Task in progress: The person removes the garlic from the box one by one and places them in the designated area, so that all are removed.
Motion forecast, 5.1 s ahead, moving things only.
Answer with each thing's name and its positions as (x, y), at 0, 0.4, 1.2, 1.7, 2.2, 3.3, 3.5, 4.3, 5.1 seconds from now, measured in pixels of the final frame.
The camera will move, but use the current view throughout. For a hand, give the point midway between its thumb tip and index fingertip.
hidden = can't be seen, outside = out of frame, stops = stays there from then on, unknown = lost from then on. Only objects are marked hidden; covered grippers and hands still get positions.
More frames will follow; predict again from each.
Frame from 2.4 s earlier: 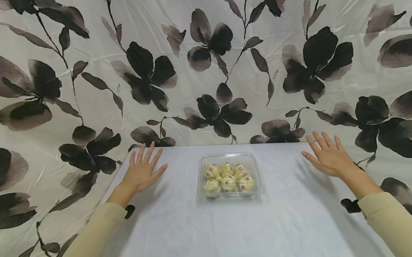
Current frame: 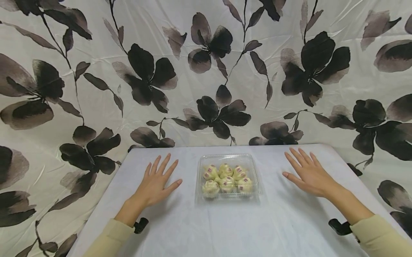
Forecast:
left hand: (171, 170) (175, 172) (180, 174) (182, 176) (185, 176) (190, 181) stops
right hand: (274, 162) (269, 165) (262, 172) (257, 178) (255, 188) (251, 195) stops

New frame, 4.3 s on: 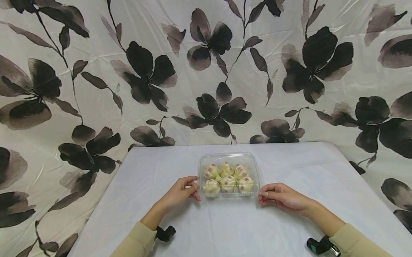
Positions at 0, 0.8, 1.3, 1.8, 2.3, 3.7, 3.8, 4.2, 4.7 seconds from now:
left hand: (189, 181) (190, 180) (190, 182) (189, 188) (190, 191) (194, 195) stops

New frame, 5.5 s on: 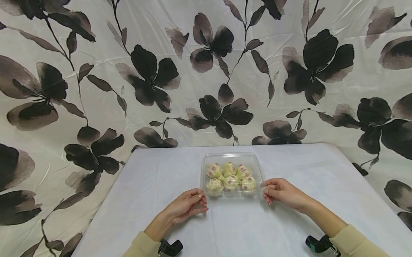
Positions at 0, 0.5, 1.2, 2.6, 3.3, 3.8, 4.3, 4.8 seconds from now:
left hand: (196, 194) (197, 192) (197, 190) (196, 191) (193, 183) (195, 178) stops
right hand: (253, 188) (253, 186) (253, 183) (252, 183) (252, 184) (253, 185) (251, 176) (239, 180)

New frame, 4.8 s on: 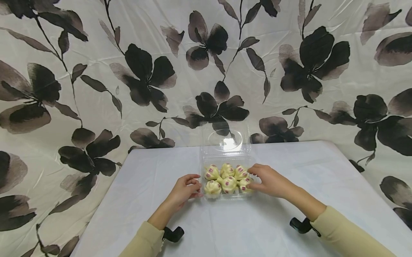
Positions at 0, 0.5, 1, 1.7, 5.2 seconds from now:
purple-streaked garlic bulb: (246, 185) hidden hidden (253, 171) hidden

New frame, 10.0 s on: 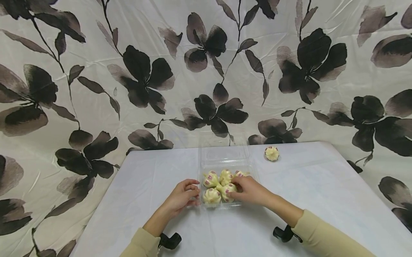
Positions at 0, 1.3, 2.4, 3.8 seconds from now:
purple-streaked garlic bulb: (229, 192) (232, 189) (242, 182) (263, 170)
right hand: (221, 191) (224, 189) (233, 182) (253, 168)

